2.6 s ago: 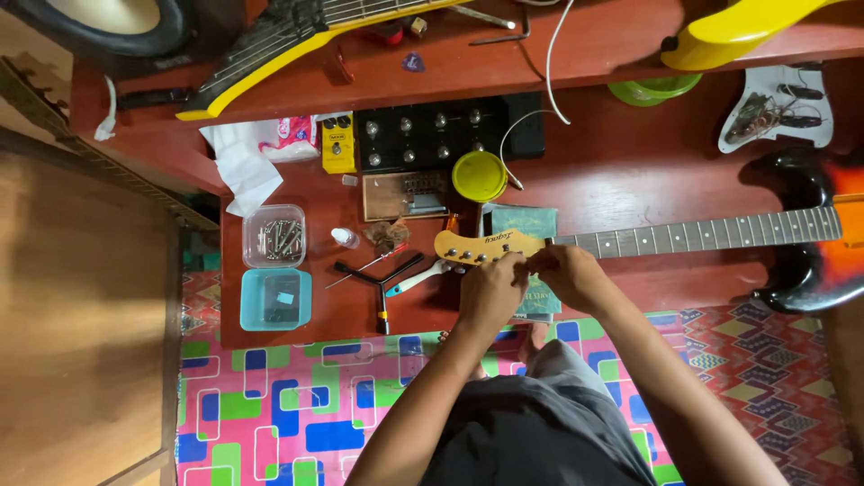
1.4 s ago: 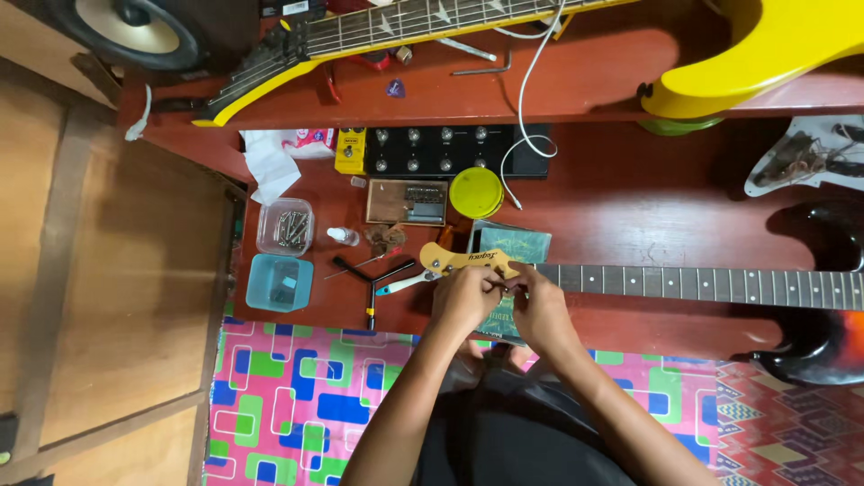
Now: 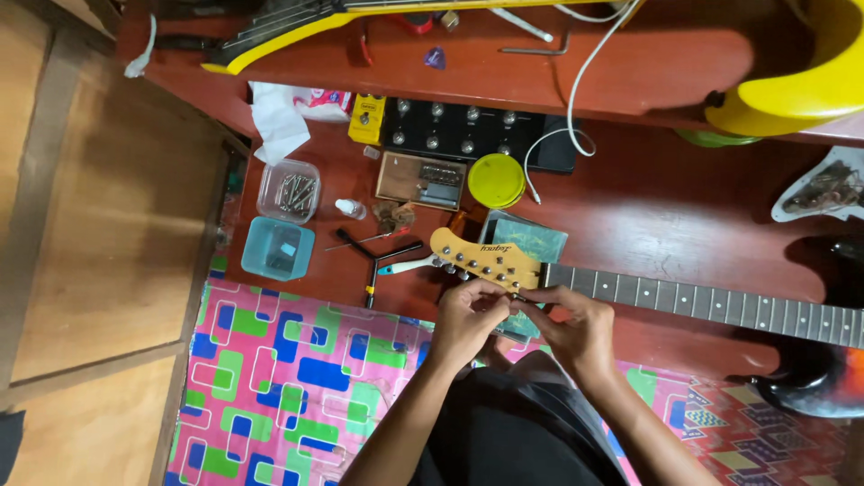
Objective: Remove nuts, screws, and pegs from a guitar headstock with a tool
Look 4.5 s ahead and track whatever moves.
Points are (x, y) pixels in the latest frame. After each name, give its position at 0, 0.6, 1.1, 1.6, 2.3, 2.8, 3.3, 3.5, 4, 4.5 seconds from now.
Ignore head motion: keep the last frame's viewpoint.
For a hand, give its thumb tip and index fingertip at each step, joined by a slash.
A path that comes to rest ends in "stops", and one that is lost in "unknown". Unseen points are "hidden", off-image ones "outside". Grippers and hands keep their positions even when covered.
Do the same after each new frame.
small metal tuner nut: (513, 296) (449, 310) (260, 295) (231, 306) (296, 292) (342, 291) (372, 270) (357, 278) (291, 286) (263, 255)
left hand: (507, 305)/(509, 297) (449, 308)/(455, 304) (263, 303)/(262, 297) (212, 306)/(202, 318) (293, 289)/(300, 286) (342, 292)/(354, 288) (368, 272)/(382, 268) (349, 280)/(359, 272) (281, 289)/(285, 284) (234, 268)/(244, 260)
right hand: (514, 303)/(519, 291) (450, 316)/(447, 317) (242, 310)/(243, 300) (236, 320)/(246, 311) (277, 300)/(287, 291) (334, 296)/(344, 297) (375, 284)/(373, 263) (361, 279)/(360, 277) (299, 291)/(296, 284) (261, 257)/(262, 255)

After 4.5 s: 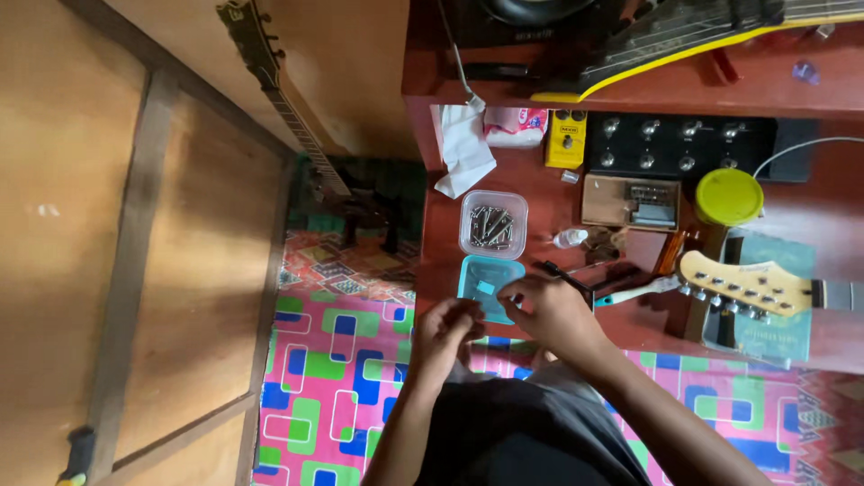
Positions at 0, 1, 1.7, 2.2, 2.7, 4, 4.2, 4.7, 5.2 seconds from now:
black Y-shaped socket wrench: (589, 290) (589, 290) (589, 290) (589, 292) (588, 297) (837, 300) (833, 296) (839, 297) (852, 295)
small metal tuner nut: (505, 298) (489, 285) hidden hidden hidden hidden hidden hidden hidden
left hand: (476, 315)/(480, 305) (461, 320)/(459, 324) (529, 348)/(518, 360) (595, 338)/(589, 333) (611, 344)/(604, 330) (839, 215)/(848, 258) (793, 210)/(828, 262) (825, 251)/(832, 299) outside/(831, 271)
right hand: (504, 301)/(502, 298) (489, 290)/(495, 292) (577, 301)/(566, 295) (590, 311)/(592, 306) (584, 316)/(590, 314) (813, 305)/(810, 305) (811, 302)/(805, 293) outside (829, 258)/(841, 262)

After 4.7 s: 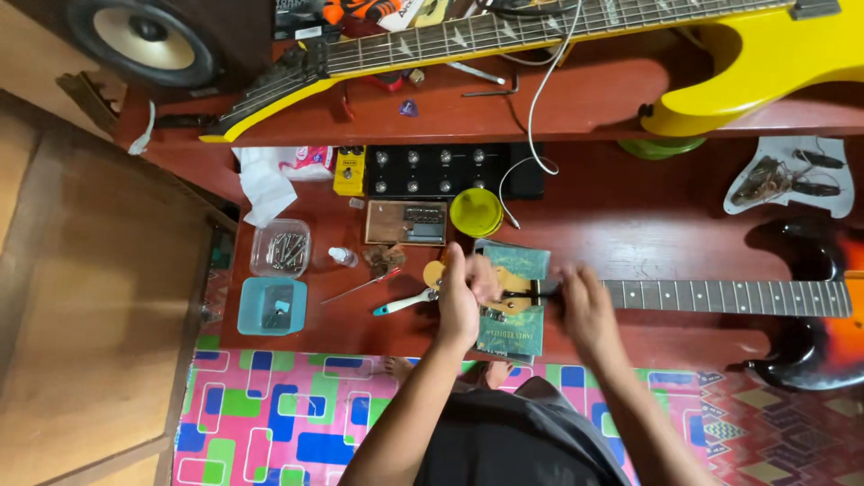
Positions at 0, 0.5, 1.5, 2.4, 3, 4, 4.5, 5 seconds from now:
black Y-shaped socket wrench: (502, 293) (507, 290) (519, 295) (508, 308) (512, 293) (497, 282) (475, 283) (399, 281)
left hand: (451, 252)/(478, 294) (505, 286)/(486, 270) (484, 287)/(515, 325) (514, 232)/(522, 215) (484, 264)/(495, 252) (483, 272)/(471, 266) (507, 314)/(487, 293) (417, 292)/(428, 285)
right hand: (570, 269)/(556, 283) (488, 259)/(503, 262) (522, 243)/(533, 273) (510, 258)/(509, 278) (570, 289)/(559, 296) (537, 286)/(537, 302) (471, 287)/(468, 283) (490, 313)/(500, 305)

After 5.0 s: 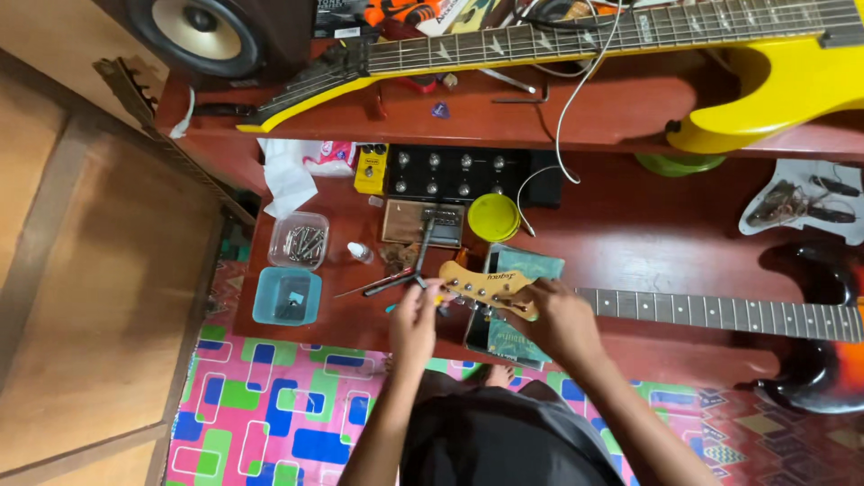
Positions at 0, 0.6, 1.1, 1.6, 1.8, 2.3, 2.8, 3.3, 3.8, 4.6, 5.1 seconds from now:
black Y-shaped socket wrench: (416, 275) (402, 291) (414, 300) (508, 273) (513, 274) (514, 275) (437, 295) (194, 338) (200, 325) (493, 269) (493, 278)
chrome tuning peg: hidden hidden (518, 315) (510, 317) (510, 316) (553, 338) (484, 344) (301, 287) (292, 296) stops
left hand: (434, 288)/(445, 281) (405, 307)/(418, 307) (427, 314)/(431, 323) (494, 311)/(493, 291) (495, 305)/(494, 286) (502, 304)/(497, 287) (443, 313)/(431, 298) (198, 341)/(199, 359) (203, 343)/(194, 340) (486, 237)/(502, 242) (477, 244)/(493, 268)
right hand: (504, 313)/(514, 305) (519, 312)/(514, 303) (512, 332)/(526, 331) (506, 321)/(521, 327) (506, 320)/(520, 326) (544, 342)/(560, 348) (488, 353)/(486, 355) (304, 286)/(304, 290) (314, 288)/(309, 285) (531, 301)/(523, 288) (534, 301)/(520, 290)

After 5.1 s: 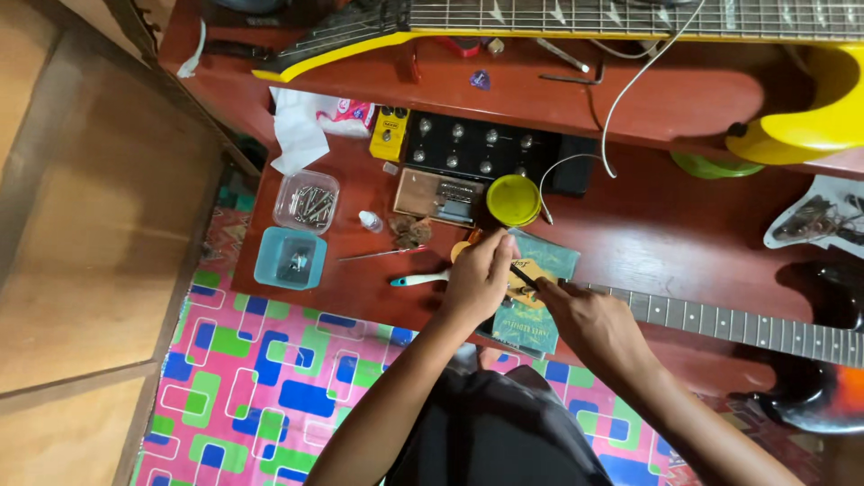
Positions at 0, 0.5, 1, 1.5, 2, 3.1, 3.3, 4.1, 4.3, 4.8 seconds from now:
black Y-shaped socket wrench: (516, 271) (533, 284) (540, 292) (524, 269) (533, 293) (530, 285) (523, 291) (413, 272) (395, 296) (387, 286)
left hand: (507, 237)/(518, 262) (510, 247)/(514, 269) (572, 342)/(526, 353) (545, 282)/(539, 293) (526, 303)/(521, 341) (506, 232)/(530, 198) (512, 300)/(538, 257) (423, 278)/(440, 275) (402, 299)/(419, 299) (392, 290)/(401, 294)
right hand: (554, 299)/(539, 286) (584, 264)/(571, 280) (522, 241)/(540, 237) (537, 270)/(558, 251) (578, 248)/(574, 256) (576, 293)/(569, 298) (571, 258)/(563, 273) (512, 298)/(519, 299) (511, 300)/(514, 299) (518, 298)/(521, 289)

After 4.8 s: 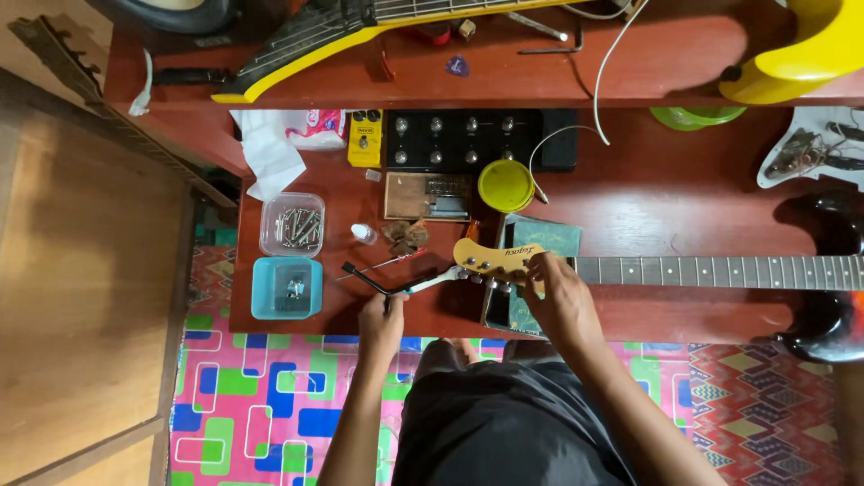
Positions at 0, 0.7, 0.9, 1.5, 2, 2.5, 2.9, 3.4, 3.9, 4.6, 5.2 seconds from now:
black Y-shaped socket wrench: (389, 294) (385, 272) stops
left hand: (395, 297)/(405, 299) (388, 280)/(385, 282) (392, 281)/(385, 281) (526, 290)/(513, 291) (521, 291)/(510, 286) (524, 290)/(512, 286) (526, 291)/(513, 283) stops
right hand: (527, 282)/(529, 273) (529, 302)/(538, 299) (520, 305)/(527, 301) (523, 275)/(522, 277) (525, 283)/(530, 271) (534, 286)/(526, 259) (550, 274)/(552, 264) (539, 282)/(544, 278) (548, 285)/(547, 277) (531, 284)/(541, 277) (535, 279)/(543, 280)

